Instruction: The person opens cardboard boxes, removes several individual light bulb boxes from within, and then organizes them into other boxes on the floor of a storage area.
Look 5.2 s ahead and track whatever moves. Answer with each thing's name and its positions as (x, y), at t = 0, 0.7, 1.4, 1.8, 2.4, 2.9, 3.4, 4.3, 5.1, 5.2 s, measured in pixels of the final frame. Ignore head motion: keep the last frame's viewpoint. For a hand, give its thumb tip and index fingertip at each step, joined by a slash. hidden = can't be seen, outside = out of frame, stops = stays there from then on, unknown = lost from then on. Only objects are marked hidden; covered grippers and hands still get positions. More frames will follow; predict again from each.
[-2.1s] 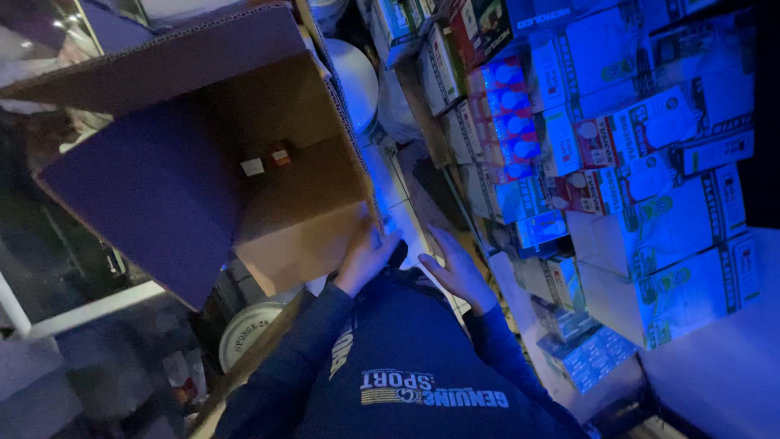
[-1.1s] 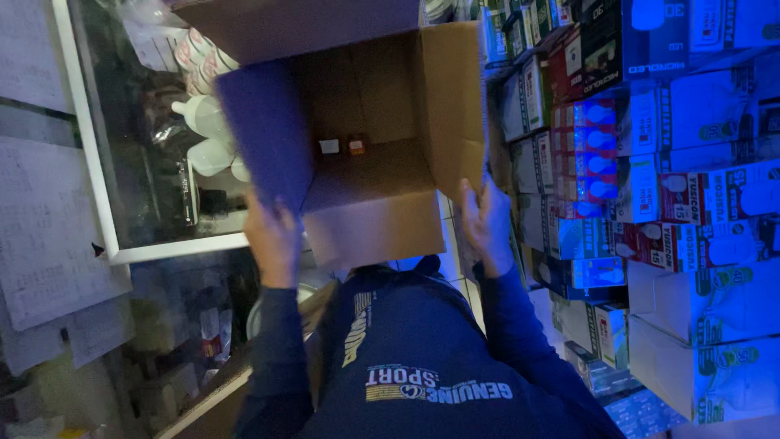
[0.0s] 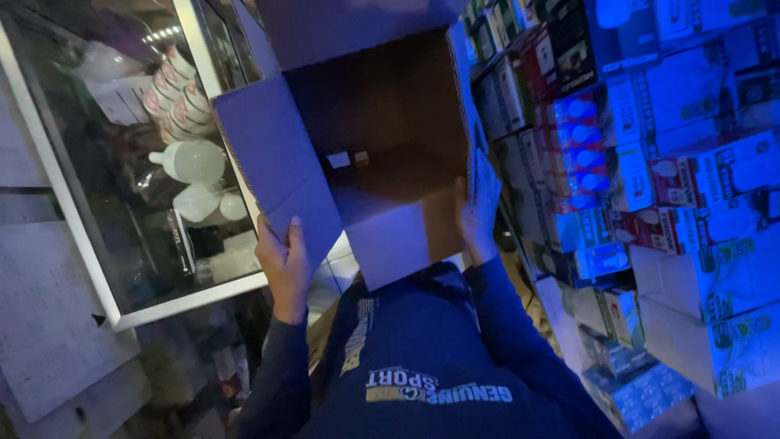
brown cardboard box with red and blue print: (363, 144) (366, 123) (360, 132) (338, 124) (292, 103) (284, 110) (301, 116) (323, 113) (327, 76) (325, 75)
cardboard box with black warning label: hidden hidden hidden hidden hidden hidden hidden (367, 222) (382, 203) (383, 207)
left hand: (293, 221)/(279, 205) (293, 210)/(285, 194) (287, 210)/(279, 196) (250, 208)/(246, 200) (338, 215)/(321, 171) (366, 211)/(356, 165) (402, 181)/(395, 161) (393, 216)/(372, 177) (377, 163)/(354, 150) (378, 154)/(352, 144)
right hand: (460, 179)/(476, 154) (455, 171)/(473, 145) (455, 162)/(469, 139) (446, 172)/(454, 148) (384, 149)/(385, 150) (363, 181)/(372, 124) (391, 188)/(393, 136) (391, 171)/(400, 120) (438, 138)/(439, 103) (440, 150)/(443, 110)

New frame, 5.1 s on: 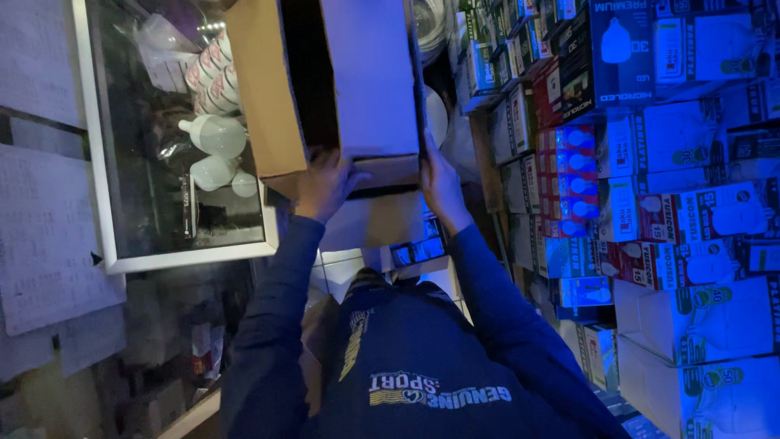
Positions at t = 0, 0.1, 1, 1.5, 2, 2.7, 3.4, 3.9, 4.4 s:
brown cardboard box with red and blue print: (329, 91) (326, 90) (330, 83) (331, 73) (342, 77) (312, 73) (327, 78) (303, 82) (306, 68)
cardboard box with black warning label: (369, 219) (371, 224) (378, 234) (372, 249) (372, 249) (372, 249) (376, 255) (381, 249) (371, 253)
left hand: (366, 178)/(346, 163) (366, 168)/(342, 156) (369, 177)/(345, 165) (350, 177)/(347, 169) (306, 214)/(297, 198) (270, 214)/(267, 202) (304, 233)/(279, 211) (275, 263)/(226, 242) (284, 193)/(208, 181)
right hand: (426, 163)/(429, 130) (428, 174)/(433, 137) (416, 173)/(434, 136) (378, 188)/(360, 156) (365, 216)/(361, 204) (347, 238)/(340, 208) (442, 206)/(447, 180) (450, 198)/(448, 183) (444, 192)/(451, 184)

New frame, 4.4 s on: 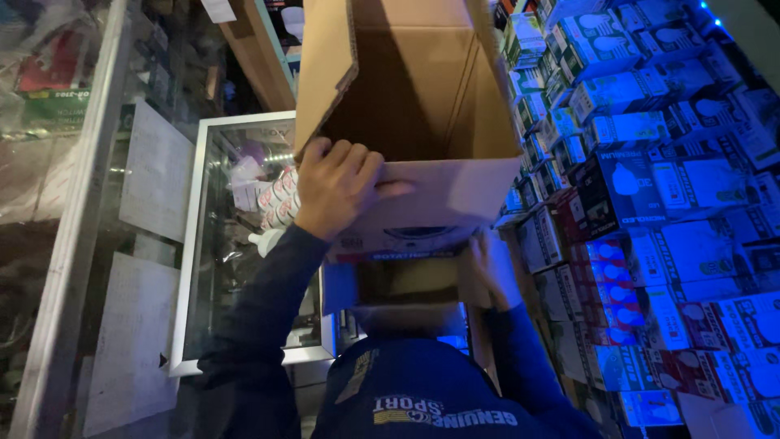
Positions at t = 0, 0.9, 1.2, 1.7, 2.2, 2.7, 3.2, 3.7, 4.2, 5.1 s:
brown cardboard box with red and blue print: (408, 128) (166, 17) outside outside outside outside (191, 11) stops
cardboard box with black warning label: (408, 293) (416, 155) (416, 155) (416, 155) (416, 155) (416, 155) (405, 148) (418, 165) (412, 135) (401, 99)
left hand: (408, 183)/(368, 169) (318, 137)/(265, 139) (257, 79)/(201, 79) (249, 34)/(207, 30) (242, 33)/(202, 22) (300, 83)/(254, 50) (345, 170)/(325, 150) (369, 195)/(362, 187) (336, 176)/(328, 169) (265, 120)/(263, 123)
right hand: (472, 240)/(477, 235) (392, 210)/(432, 167) (352, 173)/(396, 128) (324, 131)/(353, 85) (316, 130)/(337, 84) (314, 141)/(334, 98) (473, 199)/(503, 172) (457, 210)/(469, 203) (496, 203)/(504, 193) (553, 200)/(550, 146)

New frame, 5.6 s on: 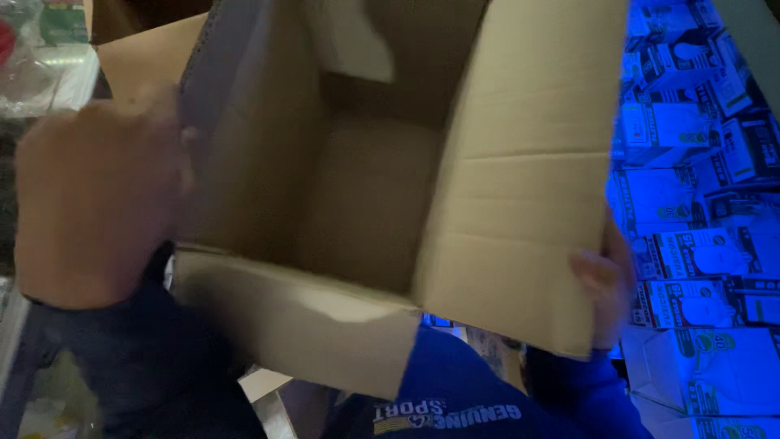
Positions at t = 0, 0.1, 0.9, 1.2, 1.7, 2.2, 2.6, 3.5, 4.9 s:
cardboard box with black warning label: (390, 189) (358, 198) (306, 179) (298, 172) (295, 155) (245, 156) (238, 157) (205, 154) (268, 308)
left hand: (187, 131)/(154, 124) (187, 123)/(162, 131) (300, 186)/(293, 141) (272, 179)/(270, 138) (219, 147)/(230, 128) (290, 265)/(243, 193) (257, 251)/(229, 196) (261, 219)/(173, 171) (437, 331)/(430, 307)
right hand: (578, 262)/(582, 192) (536, 248)/(529, 185) (359, 242)/(356, 189) (341, 285)/(327, 211) (313, 287)/(294, 213) (254, 269)/(239, 226) (335, 198)/(362, 150) (326, 194)/(368, 143) (439, 328)/(448, 298)

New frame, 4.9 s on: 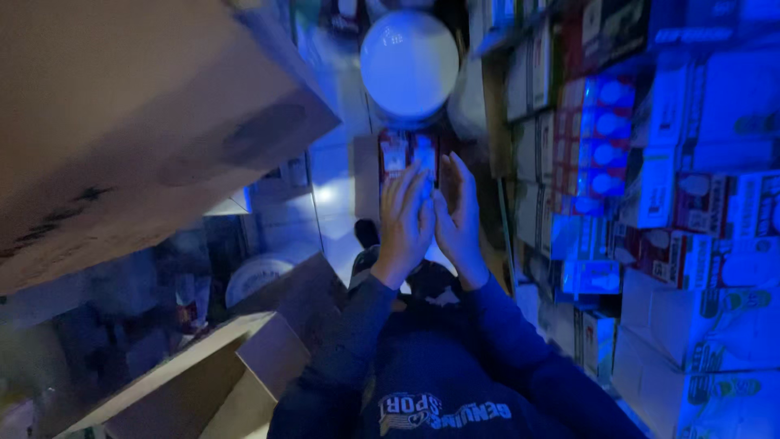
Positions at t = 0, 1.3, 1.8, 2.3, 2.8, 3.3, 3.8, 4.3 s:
small carton filled with bulb boxes: (397, 159) (397, 159) (324, 197) (337, 191) (358, 181) (407, 160) (416, 157) (411, 154)
left hand: (431, 201)/(425, 171) (349, 220)/(328, 216) (319, 221)/(295, 218) (324, 224)/(321, 223) (337, 219)/(335, 218) (371, 198)/(368, 198) (376, 193)/(373, 197) (379, 184)/(375, 186)
right hand: (435, 194)/(452, 158) (352, 210)/(366, 193) (348, 204)/(358, 193) (373, 208)/(373, 213) (397, 209)/(394, 203) (440, 195)/(438, 184) (453, 190)/(450, 181) (447, 180)/(447, 177)

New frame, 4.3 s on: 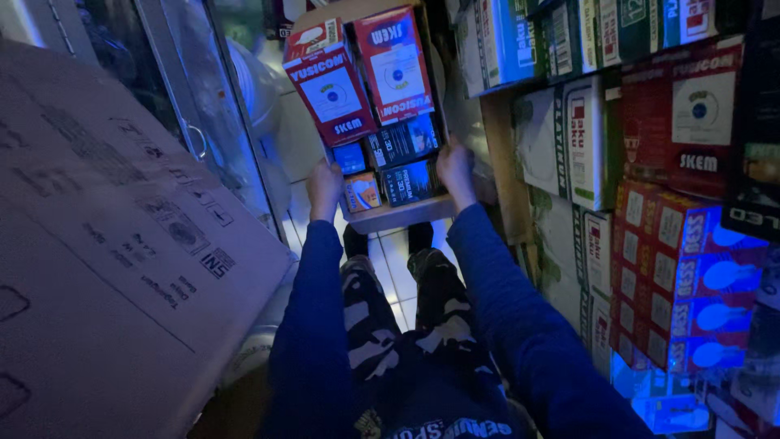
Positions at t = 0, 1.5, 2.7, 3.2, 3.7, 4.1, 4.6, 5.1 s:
small carton filled with bulb boxes: (372, 116) (375, 77) stops
red Yusicon LED bulb box: (395, 66) (429, 47) (422, 53) (445, 83) (491, 97) (455, 110) (485, 229) (564, 325)
left hand: (334, 164)/(331, 165) (397, 130)/(391, 99) (408, 122)/(418, 106) (406, 159)/(430, 135) (441, 247)/(383, 197) (406, 225)/(413, 177) (381, 252)/(433, 223) (494, 331)/(537, 311)
right hand: (445, 144)/(446, 136) (409, 99)/(456, 59) (447, 133)/(481, 103) (474, 205)/(515, 161) (519, 228)/(551, 188) (493, 273)/(533, 219) outside/(628, 423) outside

